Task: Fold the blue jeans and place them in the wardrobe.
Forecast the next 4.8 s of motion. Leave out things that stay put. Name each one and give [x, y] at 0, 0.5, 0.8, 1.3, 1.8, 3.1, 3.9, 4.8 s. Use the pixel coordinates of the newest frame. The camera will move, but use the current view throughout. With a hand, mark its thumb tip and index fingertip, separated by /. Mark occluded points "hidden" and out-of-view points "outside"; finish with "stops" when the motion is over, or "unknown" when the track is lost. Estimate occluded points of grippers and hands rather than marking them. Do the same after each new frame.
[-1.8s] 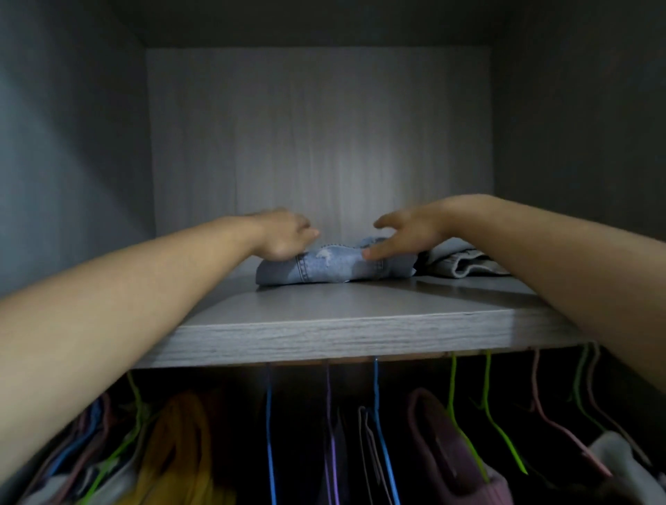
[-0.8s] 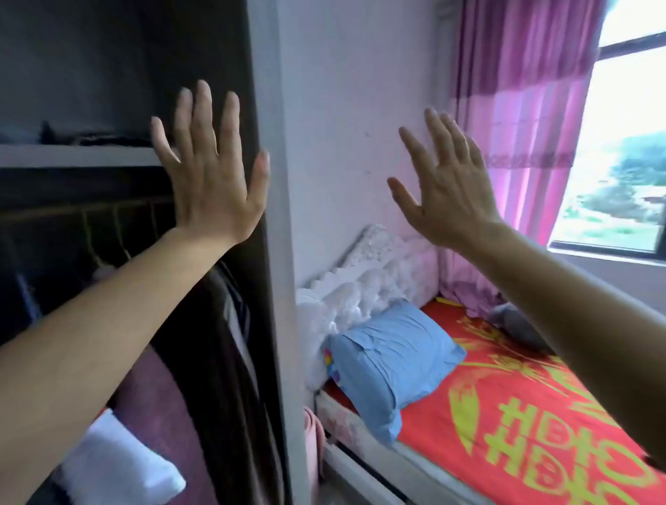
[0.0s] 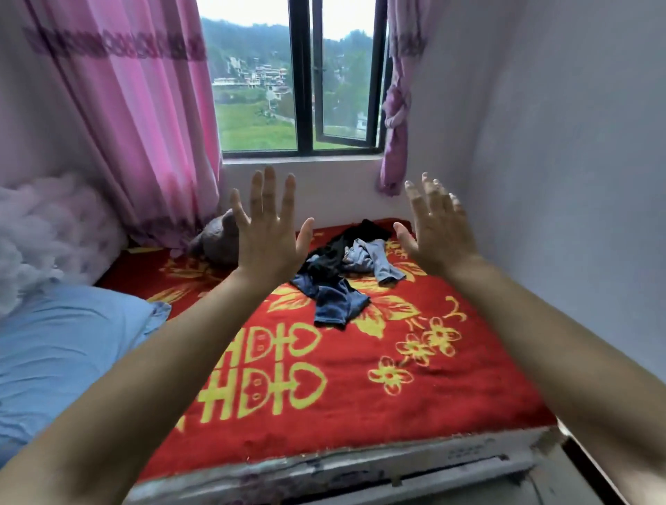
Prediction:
light blue cargo jeans: [370, 258] [370, 258] [370, 258] [370, 258] [370, 258] [377, 295] [375, 333] [388, 346]
darker blue jeans: [331, 299] [331, 299] [331, 299] [331, 299] [331, 299] [339, 314] [335, 336] [328, 345]
black trousers: [338, 248] [338, 248] [338, 248] [338, 248] [338, 248] [339, 277] [344, 299] [367, 293]
left hand: [310, 221]/[286, 177] [361, 230]/[351, 206] [352, 237]/[341, 217] [334, 288]/[325, 273] [335, 303]/[342, 280] [329, 312]/[332, 310] [337, 348]/[330, 349] [369, 374]/[373, 365]
right hand: [398, 227]/[412, 186] [427, 229]/[438, 203] [411, 237]/[417, 219] [378, 289]/[381, 275] [371, 293]/[371, 282] [364, 359]/[372, 365] [385, 351]/[390, 347] [392, 348]/[406, 335]

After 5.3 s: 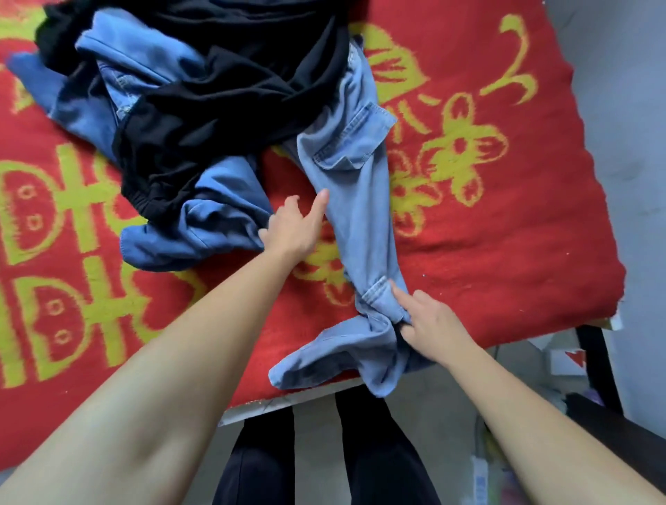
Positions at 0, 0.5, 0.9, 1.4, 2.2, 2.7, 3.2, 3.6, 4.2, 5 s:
light blue cargo jeans: [359, 213] [345, 243] [326, 260] outside [21, 25] hidden hidden hidden hidden outside
left hand: [326, 194]/[301, 202] [283, 236]/[273, 246] [269, 270]/[256, 289] unknown
right hand: [406, 324]/[390, 279] [367, 218]/[362, 222] [327, 163]/[334, 181] unknown

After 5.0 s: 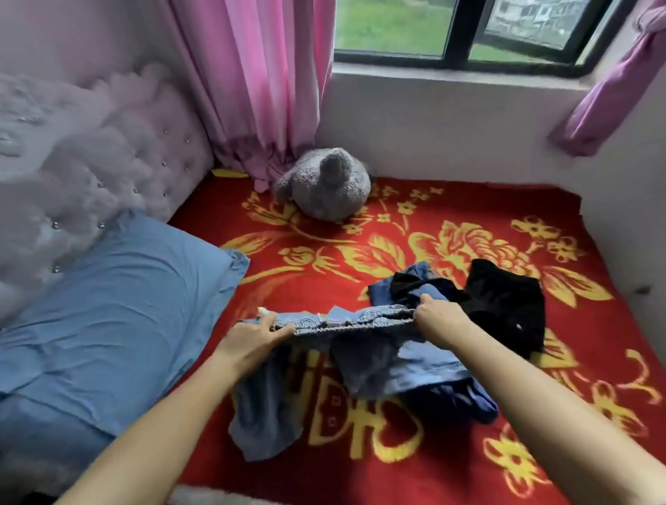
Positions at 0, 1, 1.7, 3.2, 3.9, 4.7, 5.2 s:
light blue cargo jeans: [349, 352] [350, 382] [313, 296] [349, 403] [350, 432] [358, 442] [357, 444]
left hand: [248, 353]/[284, 330] [273, 392]/[278, 379] [237, 240]/[245, 240] outside outside outside outside
right hand: [425, 321]/[423, 319] [417, 357]/[434, 366] [375, 206]/[396, 218] outside [427, 504]/outside [415, 484]/[429, 479] [425, 484]/[435, 481]

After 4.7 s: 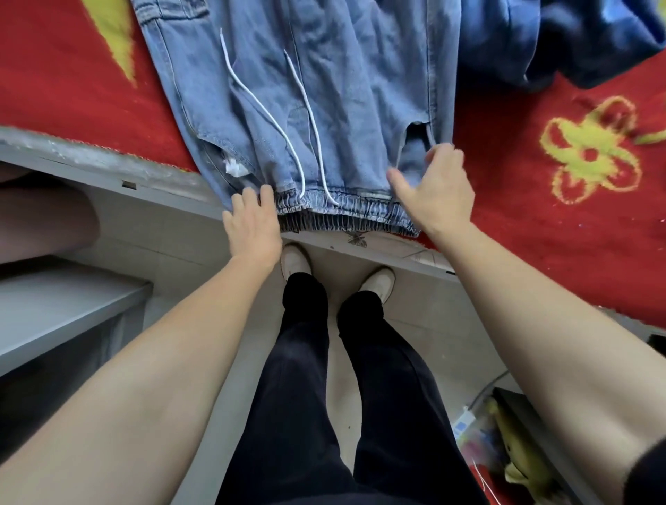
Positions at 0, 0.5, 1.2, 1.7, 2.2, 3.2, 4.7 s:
light blue cargo jeans: [317, 94] [315, 98] [327, 80] [330, 94] [325, 96] [224, 56] outside
left hand: [260, 230]/[260, 199] [254, 240]/[258, 214] [292, 214]/[288, 198] [400, 207]/[381, 177] [348, 198]/[330, 191] [235, 230]/[227, 222] outside
right hand: [403, 166]/[429, 162] [419, 167]/[437, 167] [473, 147]/[474, 137] [472, 103]/[467, 119] [467, 111]/[463, 115] [191, 116]/[196, 121] outside

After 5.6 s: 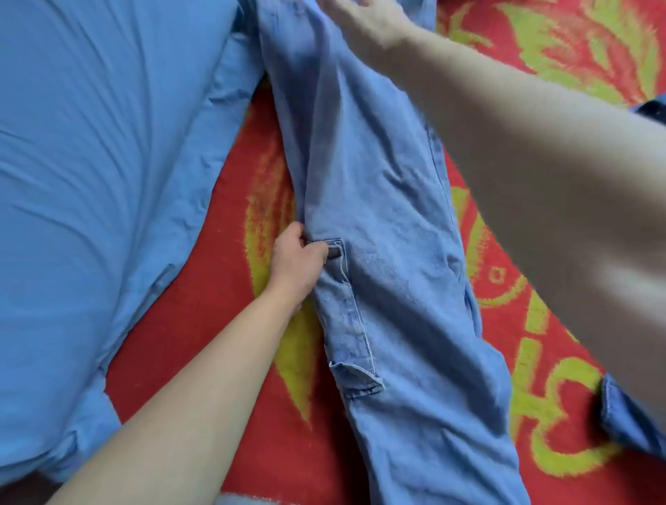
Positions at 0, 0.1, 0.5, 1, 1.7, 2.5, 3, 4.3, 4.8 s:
light blue cargo jeans: [395, 260] [389, 261] [388, 235] [376, 216] [364, 186] [381, 205] [418, 244] [419, 352] [405, 337]
left hand: [322, 253]/[322, 244] [314, 247]/[318, 243] [299, 141]/[293, 156] [285, 151]/[260, 116] [279, 147]/[261, 121] [224, 48]/[259, 78] outside [332, 213]/[334, 180] [346, 194]/[317, 162]

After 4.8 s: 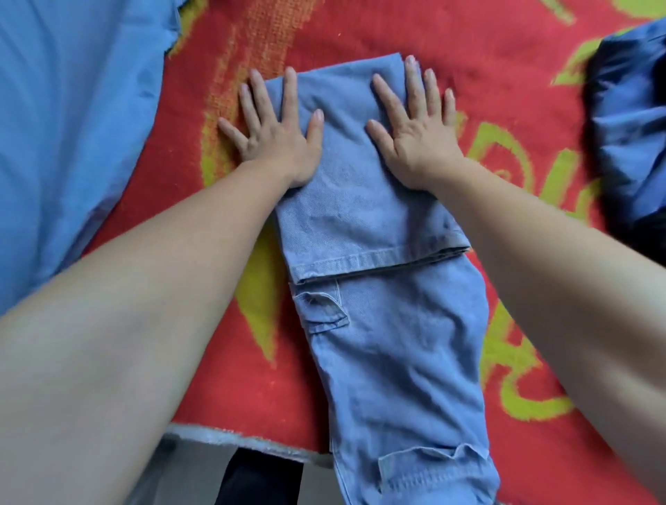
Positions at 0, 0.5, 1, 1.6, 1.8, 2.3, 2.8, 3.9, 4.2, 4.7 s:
light blue cargo jeans: [380, 281] [377, 281] [439, 420] [419, 418] [424, 435] [415, 436] [405, 404] [407, 383] [404, 379] [428, 452]
left hand: [319, 113]/[286, 72] [310, 143]/[283, 125] [349, 335]/[331, 296] [364, 457]/[343, 455] [391, 451]/[372, 447] outside/[336, 475] [383, 415]/[366, 370] [379, 390]/[323, 356] [364, 419]/[330, 365] [368, 493]/[300, 438]
right hand: [372, 123]/[382, 78] [393, 132]/[403, 117] [551, 305]/[553, 280] [488, 428]/[481, 427] [490, 437]/[487, 429] [493, 484]/[490, 457] [429, 407]/[442, 359] [484, 375]/[574, 314] [469, 411]/[510, 372] [512, 475]/[559, 424]

